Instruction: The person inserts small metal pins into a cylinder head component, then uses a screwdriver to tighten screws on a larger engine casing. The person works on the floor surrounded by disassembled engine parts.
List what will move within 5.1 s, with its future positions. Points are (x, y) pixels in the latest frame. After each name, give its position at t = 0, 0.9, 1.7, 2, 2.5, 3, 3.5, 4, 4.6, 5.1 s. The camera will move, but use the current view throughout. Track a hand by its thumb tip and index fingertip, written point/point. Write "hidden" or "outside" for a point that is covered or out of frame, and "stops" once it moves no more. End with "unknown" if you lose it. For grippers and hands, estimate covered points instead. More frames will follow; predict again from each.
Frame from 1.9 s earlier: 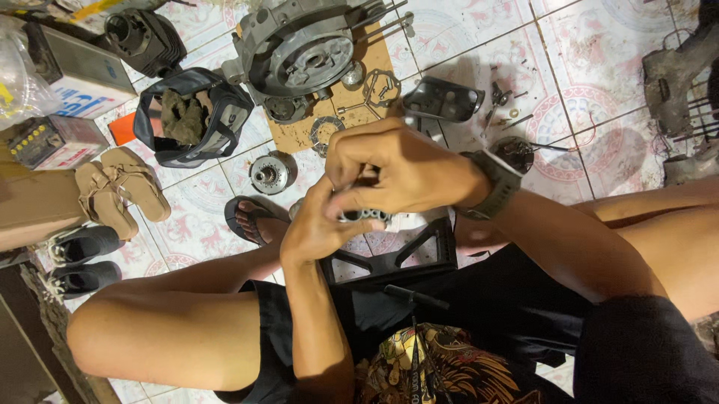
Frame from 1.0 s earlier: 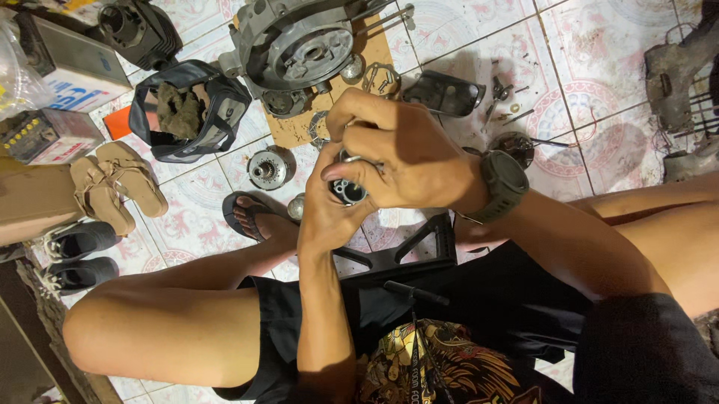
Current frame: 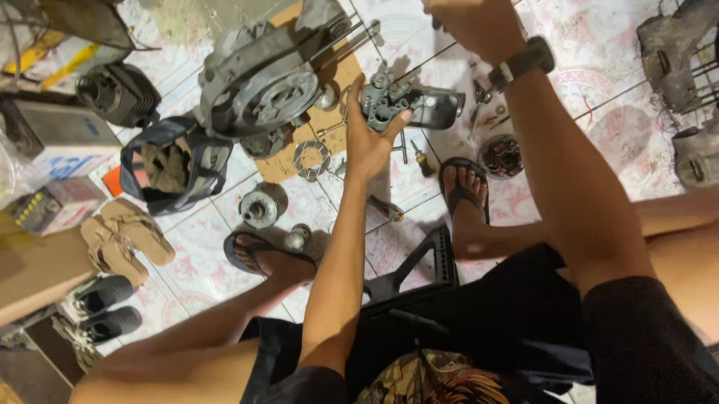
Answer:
small rocker arm assembly: (385, 99) (413, 49) (407, 52) stops
oblong metal engine cover: (433, 108) (433, 108) (426, 116) (419, 111) (282, 78) (165, 6) (164, 3) (154, 7) (177, 18) (208, 18)
left hand: (406, 111)/(359, 77) (417, 71)/(395, 39) (382, 127)/(383, 129) (376, 115)/(375, 108) (213, 108)/(213, 100) (131, 62)/(144, 69) (160, 55)/(167, 57) (152, 51)/(163, 55) (181, 71)/(183, 75) (212, 92)/(215, 97)
right hand: (442, 2)/(441, 20) (467, 71)/(462, 58) (451, 36)/(444, 36) outside outside outside (343, 86)/(345, 93) (321, 112)/(332, 91) (373, 73)/(379, 57) (366, 27)/(366, 49)

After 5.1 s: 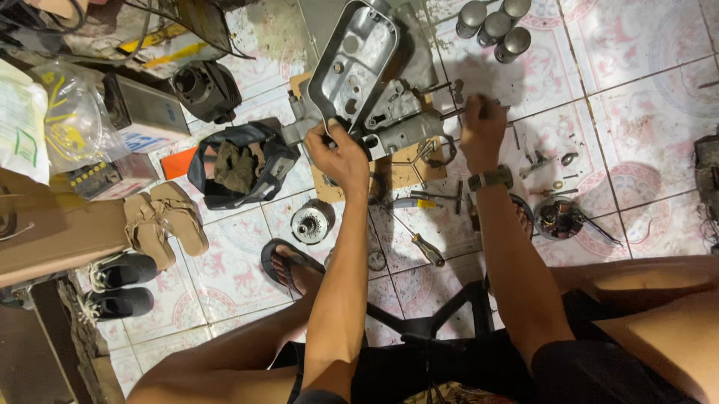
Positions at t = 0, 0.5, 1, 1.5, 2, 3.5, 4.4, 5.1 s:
oblong metal engine cover: (353, 64) (349, 61) (315, 66) (322, 66) stops
left hand: (331, 125)/(331, 129) (316, 120)/(319, 120) (307, 124)/(311, 127) (310, 123)/(314, 127) stops
right hand: (471, 97)/(464, 114) (425, 45)/(419, 76) (367, 121)/(375, 122) (377, 119)/(385, 113) (371, 118)/(388, 117) (359, 120)/(386, 123) (365, 121)/(376, 123) (370, 118)/(387, 123)

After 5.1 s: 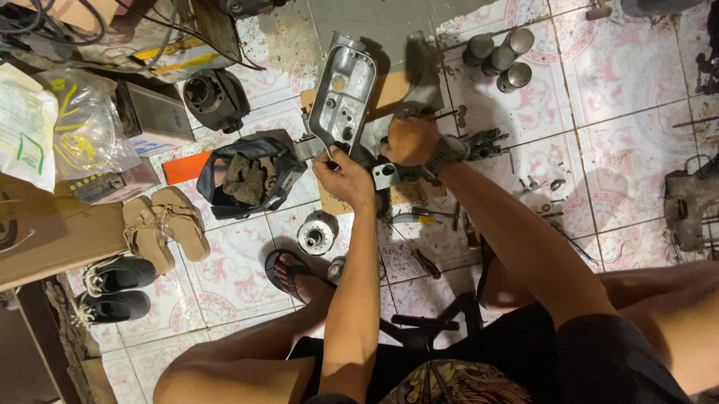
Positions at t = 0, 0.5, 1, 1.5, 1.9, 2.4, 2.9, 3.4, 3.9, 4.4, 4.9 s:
oblong metal engine cover: (344, 97) (344, 96) (345, 96) (347, 96) (348, 97) (350, 96) (349, 97) (350, 96) (351, 97) (351, 97) (409, 117)
left hand: (332, 150)/(332, 152) (333, 150)/(331, 153) (335, 149)/(333, 152) (334, 149)/(331, 152) (335, 150)/(333, 151) (335, 150)/(332, 151) (336, 149)/(333, 152) (336, 149)/(333, 151) (337, 149)/(334, 152) (336, 149)/(333, 151) (359, 153)/(360, 156)
right hand: (384, 146)/(400, 152) (380, 155)/(394, 149) (382, 154)/(398, 156) (378, 153)/(400, 159) (383, 143)/(400, 153) (382, 147)/(398, 155) (382, 145)/(399, 159) (385, 148)/(400, 153) (384, 148)/(400, 156) (393, 119)/(409, 141) (463, 87)/(458, 96)

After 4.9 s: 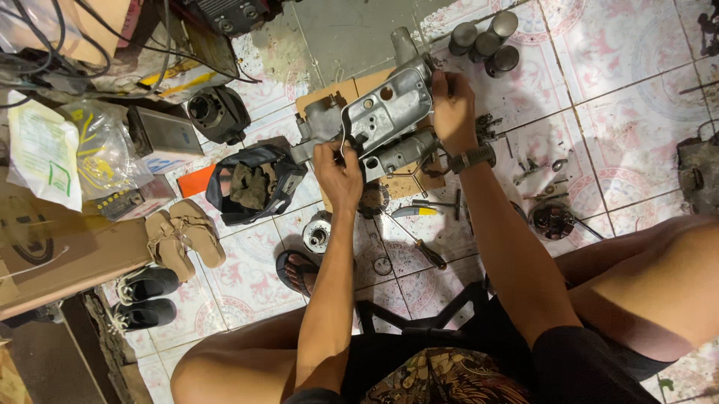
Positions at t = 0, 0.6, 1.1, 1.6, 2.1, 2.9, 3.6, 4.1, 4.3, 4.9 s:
oblong metal engine cover: (389, 108) (405, 110) (412, 109) (407, 111) (407, 116) (406, 118) stops
left hand: (344, 147)/(345, 150) (363, 139)/(360, 141) (366, 135)/(365, 137) (366, 136)/(364, 143) (366, 136)/(362, 134) (345, 134)/(349, 138) (367, 137)/(354, 149) stops
right hand: (438, 74)/(436, 83) (454, 84)/(446, 96) (458, 85)/(452, 101) (452, 93)/(449, 103) (427, 98)/(428, 103) (416, 116)/(400, 119) (399, 124)/(395, 122) (397, 125)/(398, 124) (395, 125)/(396, 123) (383, 133)/(406, 128)

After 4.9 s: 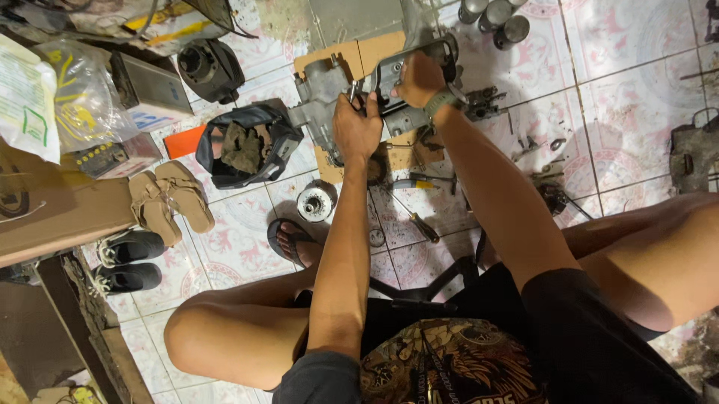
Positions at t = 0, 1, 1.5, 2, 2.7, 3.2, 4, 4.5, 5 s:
black and orange screwdriver: (417, 221) (417, 221) (417, 221) (417, 221) (411, 218) (416, 213) (450, 202) (511, 122) (488, 45)
right hand: (388, 94)/(413, 89) (417, 219)/(424, 212) (454, 205)/(464, 189) (469, 191)/(474, 190) (412, 227)/(417, 210) (415, 224)/(422, 208) (445, 198)/(434, 190) (522, 142)/(485, 111) (465, 63)/(459, 46)

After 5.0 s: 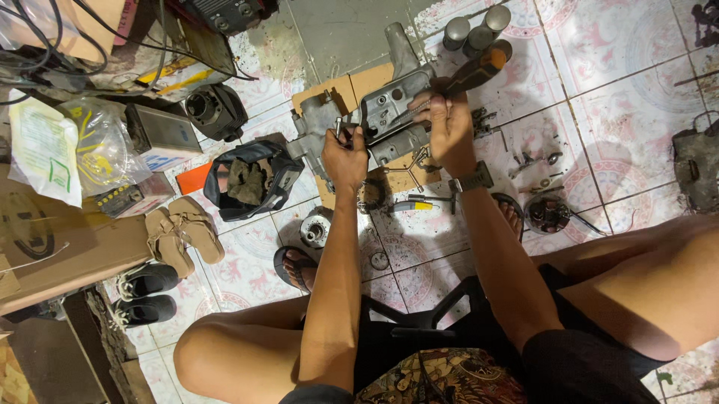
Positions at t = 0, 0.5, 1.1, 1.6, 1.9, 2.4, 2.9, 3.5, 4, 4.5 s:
black and orange screwdriver: (458, 81) (433, 96) (424, 99) (418, 103) (415, 115) (409, 109) (396, 94) (407, 95) (405, 96) (399, 96)
right hand: (439, 98)/(433, 83) (424, 108)/(416, 90) (417, 112)/(409, 96) (407, 116)/(399, 94) (399, 123)/(395, 104) (396, 117)/(398, 116) (380, 113)/(390, 109) (389, 110)/(389, 113) stops

